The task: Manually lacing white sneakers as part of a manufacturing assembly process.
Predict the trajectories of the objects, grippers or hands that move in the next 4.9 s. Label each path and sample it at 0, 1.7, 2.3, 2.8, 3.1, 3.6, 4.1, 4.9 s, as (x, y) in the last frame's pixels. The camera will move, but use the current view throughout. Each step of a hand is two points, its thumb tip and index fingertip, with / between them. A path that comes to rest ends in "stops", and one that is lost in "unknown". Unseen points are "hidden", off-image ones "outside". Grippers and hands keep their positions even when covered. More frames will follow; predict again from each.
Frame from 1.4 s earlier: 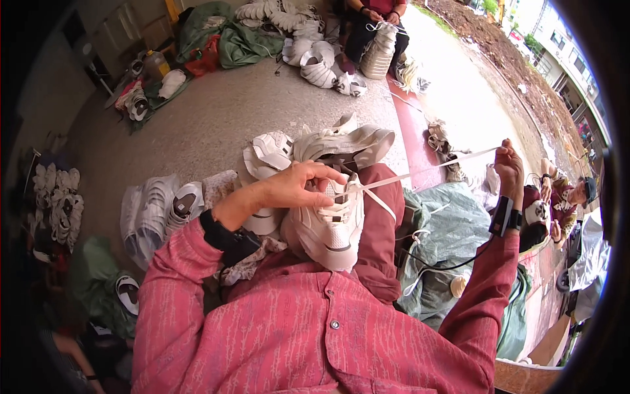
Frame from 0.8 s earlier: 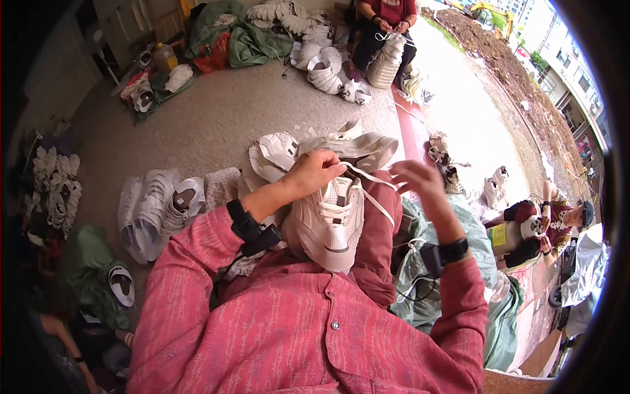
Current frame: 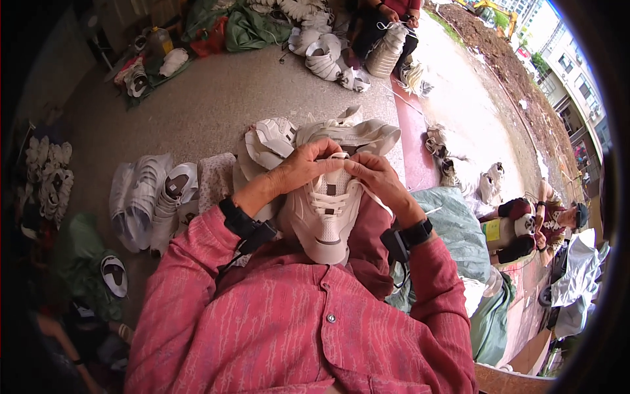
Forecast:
white flat shoelace: (337, 197) (333, 197) (350, 197) (341, 202) (340, 202) (338, 200) (330, 200) (367, 201)
left hand: (340, 164)/(341, 159) (334, 156)/(336, 165) (329, 182)/(334, 154) (327, 193)/(340, 153) (333, 194)/(342, 160) (328, 191)/(340, 162) (328, 177)/(342, 160) (331, 174)/(328, 171)
right hand: (347, 168)/(345, 173) (483, 253)/(484, 241) (442, 207)/(439, 201) (357, 197)/(355, 191) (360, 197)/(354, 189) (351, 196)/(349, 192) (342, 198)/(336, 187) unknown

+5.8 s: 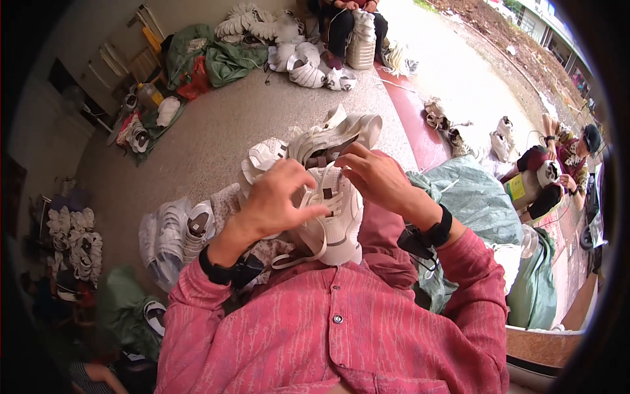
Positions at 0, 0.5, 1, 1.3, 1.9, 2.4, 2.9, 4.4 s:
white flat shoelace: (326, 205) (306, 196) (305, 203) (316, 218) (320, 214) (312, 205) (317, 209) (305, 198)
left hand: (317, 204)/(309, 187) (216, 177)/(224, 175) (231, 219)/(230, 225) (322, 199)/(320, 194) (318, 200)/(315, 199) (309, 198)/(310, 199) (313, 188)/(314, 195) (291, 189)/(295, 210)
right hand: (347, 176)/(341, 168) (344, 188)/(340, 183) (341, 193)/(339, 186) (341, 193)/(339, 188) (343, 191)/(337, 184) (338, 186)/(337, 181) (342, 196)/(338, 185) (319, 193)/(337, 184)

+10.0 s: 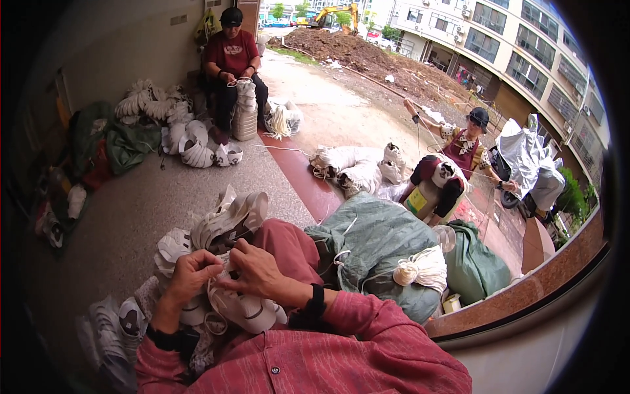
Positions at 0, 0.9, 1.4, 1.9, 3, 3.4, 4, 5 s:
white flat shoelace: (220, 283) (231, 293) (229, 290) (234, 291) (222, 291) (222, 291) (224, 289) (228, 287)
left hand: (220, 269)/(219, 265) (237, 275)/(235, 273) (232, 277)/(229, 274) (236, 281)/(231, 277) (217, 275)/(214, 274) (214, 273)/(211, 271) (219, 277)/(218, 274) (219, 278)/(218, 275)
right hand: (219, 282)/(239, 264) (233, 286)/(243, 265) (233, 285)/(243, 265) (235, 288)/(246, 269) (224, 290)/(235, 270) (224, 291)/(235, 270) (226, 289)/(238, 268) (294, 272)/(305, 251)

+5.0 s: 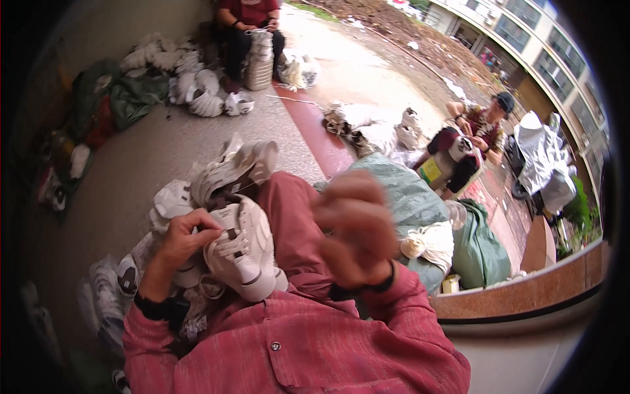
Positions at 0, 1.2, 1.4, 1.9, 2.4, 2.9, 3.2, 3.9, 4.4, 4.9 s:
white flat shoelace: (227, 245) (232, 246) (231, 247) (231, 247) (232, 241) (234, 243) (235, 242) (238, 242) (252, 225) (269, 220)
left hand: (218, 235)/(218, 231) (227, 234)/(225, 229) (227, 235)/(223, 233) (230, 240)/(226, 236) (225, 234)/(219, 231) (226, 236)/(223, 231) (228, 235)/(225, 230) (232, 238)/(233, 204) (228, 214)/(230, 201) (222, 223)/(229, 203)
right hand: (307, 239)/(325, 215) (254, 209)/(254, 193) (240, 204)/(242, 195) (225, 210)/(231, 201) (226, 195)/(232, 202) (241, 217)/(233, 202) (246, 228)/(229, 201) (252, 237)/(250, 230) (367, 153)/(359, 150) (402, 166)/(402, 166)

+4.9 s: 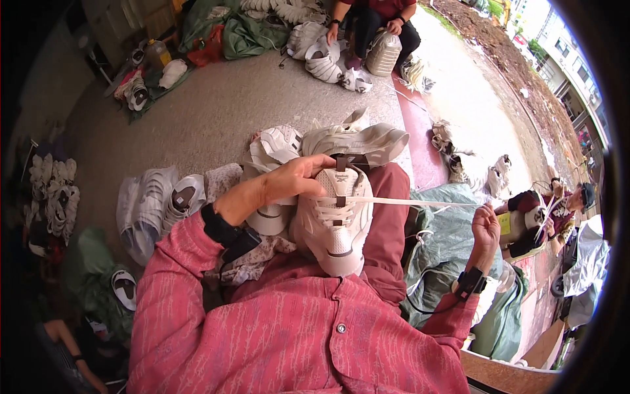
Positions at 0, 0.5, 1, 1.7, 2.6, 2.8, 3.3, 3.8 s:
left hand: (330, 187)/(341, 171) (346, 178)/(352, 170) (347, 191)/(349, 186) (346, 198)/(350, 193) (314, 129)/(312, 127) (283, 98)/(281, 93) (345, 192)/(345, 183) (349, 189)/(335, 188)
right hand: (491, 207)/(491, 206) (466, 198)/(463, 192) (371, 196)/(367, 195) (360, 200)/(361, 196) (365, 196)/(357, 183) (367, 194)/(358, 182) (377, 224)/(376, 215) (402, 205)/(393, 191)

